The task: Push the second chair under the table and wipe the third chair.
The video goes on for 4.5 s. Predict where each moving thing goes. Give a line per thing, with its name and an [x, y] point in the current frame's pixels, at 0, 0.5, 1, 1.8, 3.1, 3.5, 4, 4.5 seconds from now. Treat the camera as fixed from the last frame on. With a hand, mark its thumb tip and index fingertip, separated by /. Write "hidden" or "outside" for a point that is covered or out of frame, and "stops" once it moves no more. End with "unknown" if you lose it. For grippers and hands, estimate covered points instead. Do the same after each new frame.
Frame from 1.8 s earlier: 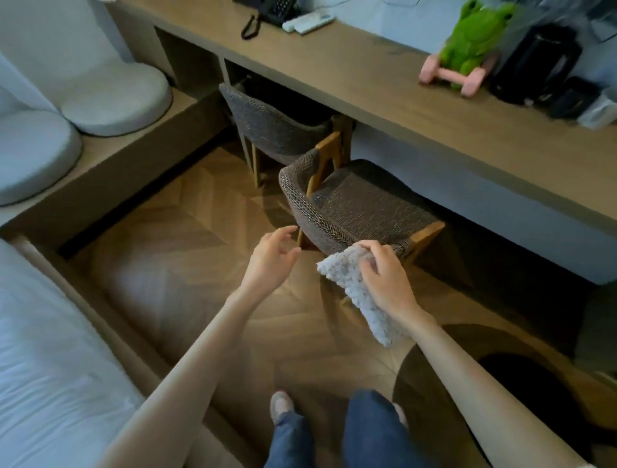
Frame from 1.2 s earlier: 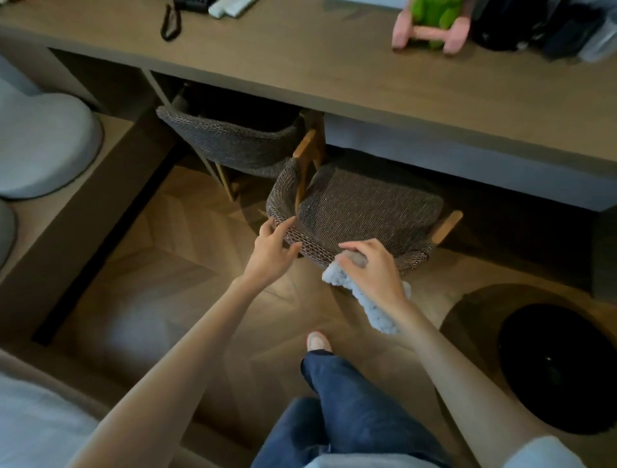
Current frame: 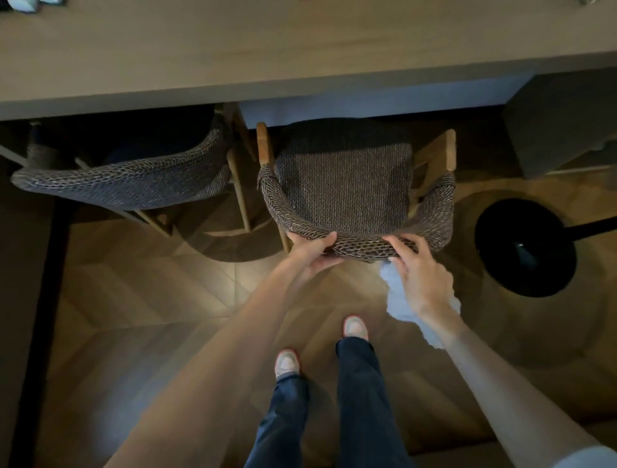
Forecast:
light gray cleaning cloth: [407, 301] [430, 268] [451, 206] [432, 142] [324, 275] [176, 276] [111, 212] [139, 176]
woven chair with wooden arms: [352, 193] [363, 188] [369, 154] [367, 134] [360, 131] stops
left hand: [335, 240]/[312, 230] [357, 221]/[330, 217] [373, 163]/[343, 165] [356, 102]/[329, 108] [261, 224]/[256, 215] outside/[4, 245] outside [58, 191]/[66, 164]
right hand: [394, 259]/[387, 237] [412, 242]/[414, 223] [429, 169]/[430, 155] [408, 109]/[414, 100] [317, 236]/[324, 237] [158, 230]/[163, 228] [61, 179]/[70, 165] [73, 188]/[88, 167]

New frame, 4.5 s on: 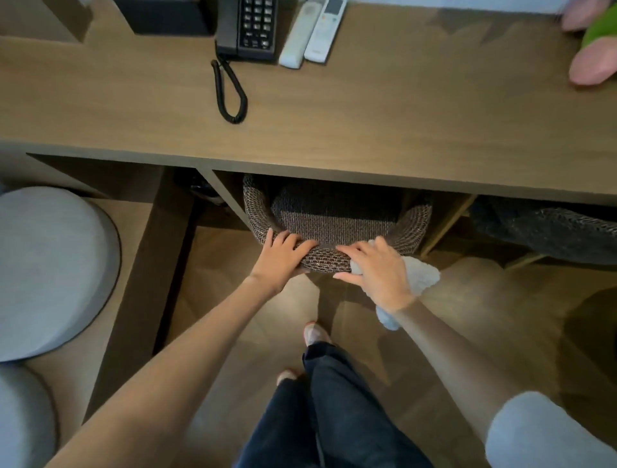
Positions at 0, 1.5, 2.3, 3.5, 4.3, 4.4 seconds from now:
light gray cleaning cloth: [410, 280] outside outside outside outside outside
woven chair with wooden arms: [335, 224] [286, 396] [282, 422] stops
left hand: [306, 266]/[314, 236] outside outside outside outside outside
right hand: [334, 274]/[342, 248] outside outside outside outside outside

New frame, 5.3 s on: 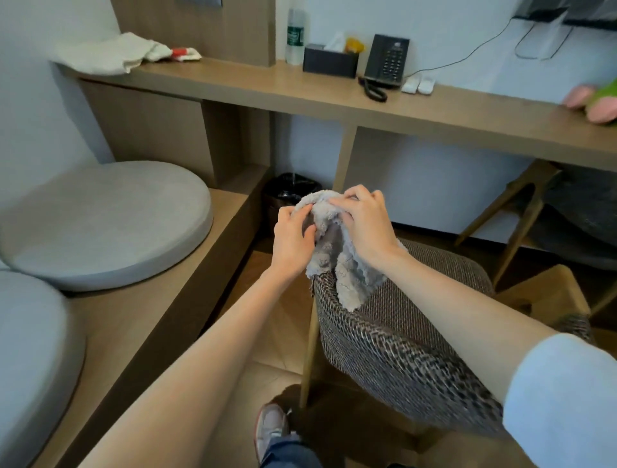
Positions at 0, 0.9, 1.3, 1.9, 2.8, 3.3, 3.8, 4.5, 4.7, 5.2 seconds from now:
light gray cleaning cloth: [337, 246] [345, 302] [427, 354] outside outside [612, 434] [595, 364] [615, 371] [600, 304] [597, 360]
left hand: [310, 224]/[307, 203] [316, 305]/[323, 296] [423, 365]/[424, 354] outside outside outside outside outside outside outside/[615, 326]
right hand: [345, 212]/[330, 196] [352, 283]/[328, 286] [452, 324]/[417, 332] outside outside outside/[604, 375] [588, 332]/[576, 340] outside/[610, 333] [601, 280]/[599, 270] [595, 333]/[571, 326]

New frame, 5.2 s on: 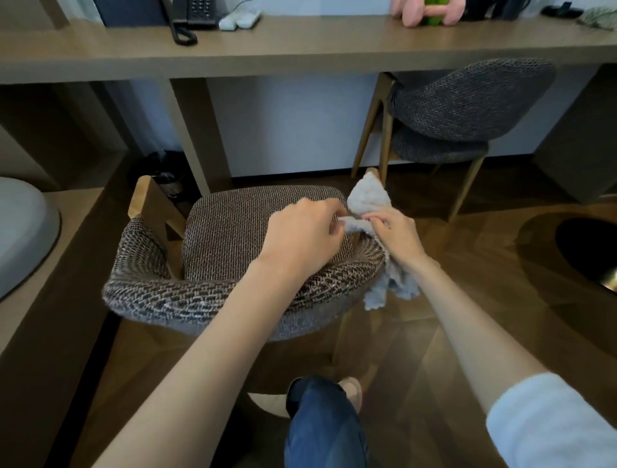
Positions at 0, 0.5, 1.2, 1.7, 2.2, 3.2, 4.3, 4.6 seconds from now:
light gray cleaning cloth: [381, 239] [328, 333] [307, 273] [334, 202] [244, 368] [163, 421] [258, 360] [252, 370]
woven chair with wooden arms: [253, 261] [253, 261] [268, 241] [294, 196] [296, 209] stops
left hand: [339, 214]/[343, 206] [228, 289]/[233, 264] [230, 249]/[213, 221] [263, 180]/[258, 151] [196, 348]/[185, 279] [169, 353]/[174, 356] [168, 300]/[168, 308] [172, 300]/[177, 313]
right hand: [374, 218]/[362, 218] [332, 271]/[326, 250] [284, 243]/[283, 210] [327, 178]/[322, 146] [252, 362]/[233, 327] [199, 438]/[215, 407] [329, 330]/[325, 326] [370, 331]/[365, 353]

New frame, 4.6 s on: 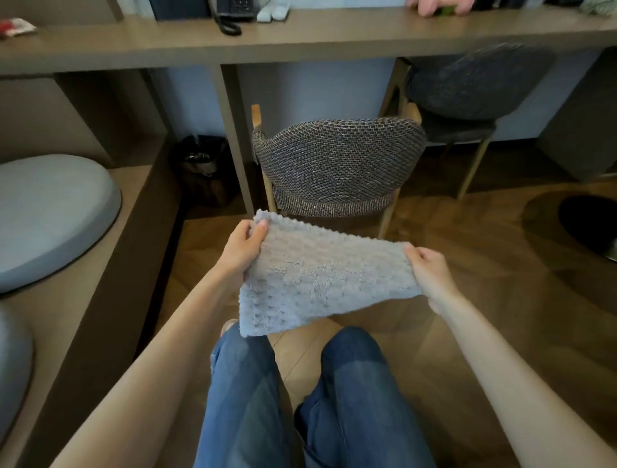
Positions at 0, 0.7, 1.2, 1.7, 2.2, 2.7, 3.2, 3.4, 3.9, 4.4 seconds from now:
light gray cleaning cloth: [323, 272] [292, 329] [300, 312] [318, 336] [313, 341] [310, 329] [313, 340] [312, 315] [322, 301] [337, 295]
left hand: [267, 218]/[268, 231] [250, 285]/[230, 258] [230, 288]/[228, 261] [264, 306]/[276, 298] [254, 326]/[265, 318] [242, 322]/[251, 317] [248, 341]/[252, 339] [238, 297]/[235, 309] [266, 256]/[264, 264] [299, 251]/[336, 260]
right hand: [410, 244]/[404, 265] [353, 338]/[359, 284] [376, 275]/[380, 255] [382, 334]/[394, 326] [372, 356]/[380, 342] [374, 311]/[385, 299] [379, 339]/[375, 330] [385, 294]/[381, 290] [376, 244]/[379, 259] [342, 267]/[353, 251]

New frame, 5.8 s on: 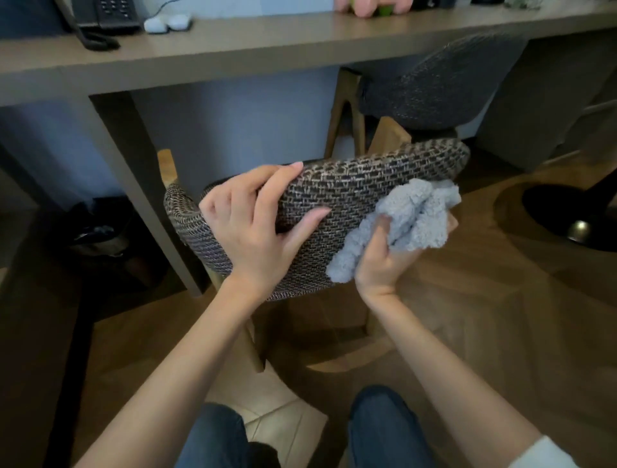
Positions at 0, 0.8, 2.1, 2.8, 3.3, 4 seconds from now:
light gray cleaning cloth: [400, 224] [375, 165] [341, 216] [317, 201] [315, 251] [291, 259]
left hand: [323, 195]/[290, 158] [275, 156]/[269, 134] [267, 181]/[249, 141] [256, 220]/[235, 177] [248, 238]/[235, 193] [226, 234]/[220, 193]
right hand: [390, 209]/[438, 194] [348, 170]/[377, 139] [334, 231]/[330, 213] [316, 221]/[304, 200] [319, 266]/[298, 256] [294, 272]/[274, 257]

